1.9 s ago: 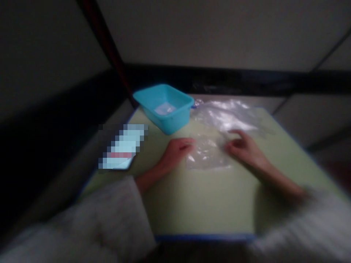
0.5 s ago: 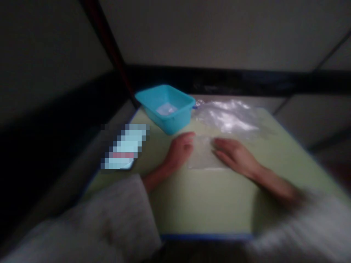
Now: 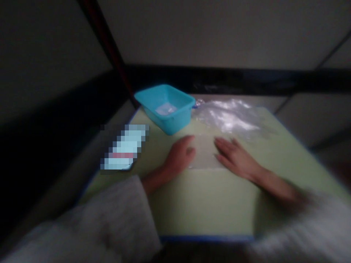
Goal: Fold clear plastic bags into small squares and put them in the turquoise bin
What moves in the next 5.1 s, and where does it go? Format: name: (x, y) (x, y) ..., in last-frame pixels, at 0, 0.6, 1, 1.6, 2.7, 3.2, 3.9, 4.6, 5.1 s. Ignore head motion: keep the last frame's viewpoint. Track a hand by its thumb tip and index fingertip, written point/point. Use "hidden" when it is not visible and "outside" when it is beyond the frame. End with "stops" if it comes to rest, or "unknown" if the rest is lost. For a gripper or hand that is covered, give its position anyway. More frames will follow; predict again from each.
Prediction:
clear plastic glove-shaped bag: (207, 152) (207, 151) (209, 152) (206, 152) (207, 153) (207, 154) (205, 153) (208, 149) (214, 169)
left hand: (191, 148)/(195, 137) (202, 162)/(199, 144) (202, 163)/(199, 144) (207, 179)/(216, 156) (196, 179)/(206, 159) (195, 178)/(204, 161) (192, 176)/(204, 160) (191, 161)/(202, 157) (199, 167)/(197, 183)
right hand: (217, 157)/(213, 144) (216, 162)/(215, 141) (221, 159)/(219, 139) (212, 164)/(209, 144) (231, 175)/(229, 175) (231, 171)/(230, 173) (229, 169)/(224, 169) (231, 159)/(226, 161) (239, 154)/(236, 161)

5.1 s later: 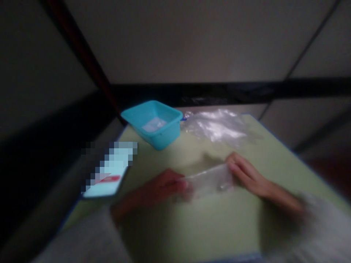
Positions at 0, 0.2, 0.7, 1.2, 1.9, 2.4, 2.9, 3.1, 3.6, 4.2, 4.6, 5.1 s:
clear plastic glove-shaped bag: (207, 183) (207, 189) (203, 189) (203, 185) (203, 182) (204, 182) (199, 181) (194, 182) (189, 188) (195, 183) (202, 179) (204, 180)
left hand: (190, 183)/(191, 200) (189, 182)/(191, 202) (187, 172)/(184, 177) (180, 163)/(177, 172) (194, 183)/(196, 162) (181, 170)/(185, 155) (180, 165)/(185, 153) (182, 167)/(187, 155) (172, 157)/(177, 149) (174, 157)/(178, 151) (181, 162)/(186, 156) (188, 163)/(193, 160)
right hand: (230, 164)/(229, 172) (227, 163)/(228, 171) (216, 159)/(221, 168) (218, 157)/(218, 162) (208, 182)/(199, 161) (216, 173)/(208, 156) (220, 160)/(216, 160) (219, 168)/(217, 172) (212, 191)/(202, 167) (220, 196)/(206, 155) (223, 192)/(209, 160) (216, 181)/(205, 167)

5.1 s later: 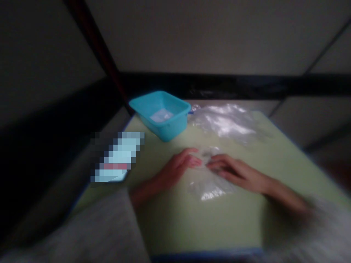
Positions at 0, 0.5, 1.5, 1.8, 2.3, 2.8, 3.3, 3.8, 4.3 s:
left hand: (195, 156)/(199, 154) (181, 147)/(184, 154) (195, 153)/(196, 161) stops
right hand: (222, 175)/(212, 161) (234, 165)/(225, 159) (239, 190)/(238, 197) (238, 189)/(241, 197) (236, 190)/(241, 197) (238, 193)/(229, 193) (240, 183)/(228, 180) (240, 194)/(238, 198) (236, 192)/(240, 200)

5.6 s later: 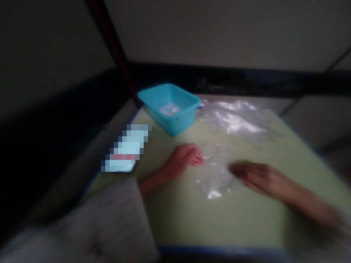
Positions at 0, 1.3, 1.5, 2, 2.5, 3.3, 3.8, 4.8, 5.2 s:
clear plastic glove-shaped bag: (213, 171) (215, 155) (215, 154) (218, 168) (217, 171) (219, 171) (218, 168) (220, 169) (222, 169)
left hand: (199, 150)/(200, 157) (196, 159)/(193, 147) (197, 162)/(194, 146) (197, 181)/(198, 165) (199, 159)/(201, 154) (213, 163)/(215, 151) (202, 154)/(205, 151) (202, 154)/(205, 150) (226, 192)/(235, 168)
right hand: (244, 181)/(233, 177) (233, 153)/(239, 148) (235, 153)/(239, 148) (236, 163)/(240, 157) (234, 163)/(229, 164) (238, 164)/(230, 165) (235, 162)/(229, 161) (238, 161)/(234, 155) (244, 153)/(243, 154)

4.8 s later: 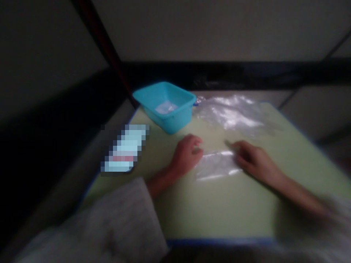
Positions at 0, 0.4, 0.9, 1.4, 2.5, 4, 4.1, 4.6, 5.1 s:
left hand: (200, 151)/(203, 147) (224, 186)/(233, 162) (222, 185)/(233, 166) (222, 184)/(232, 166) (197, 171)/(203, 150) (229, 178)/(213, 151) (228, 178)/(213, 151) (215, 174)/(207, 151) (204, 179)/(208, 152)
right hand: (236, 156)/(232, 150) (241, 148)/(241, 149) (239, 152)/(238, 155) (236, 159)/(228, 151) (225, 176)/(225, 147) unknown

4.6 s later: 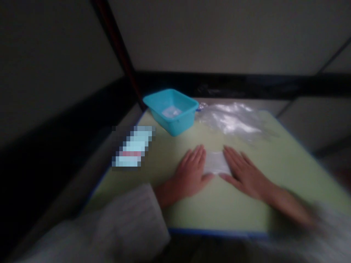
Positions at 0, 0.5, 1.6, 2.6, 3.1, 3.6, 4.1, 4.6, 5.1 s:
left hand: (213, 175)/(206, 153) (202, 179)/(207, 154) (217, 193)/(226, 174) unknown
right hand: (221, 177)/(223, 150) (236, 151)/(230, 147) (242, 158)/(234, 145) (235, 154)/(235, 145) (234, 156)/(230, 155) (231, 163)/(226, 155) (232, 163)/(227, 154) (231, 154)/(231, 157) (231, 154)/(232, 157)

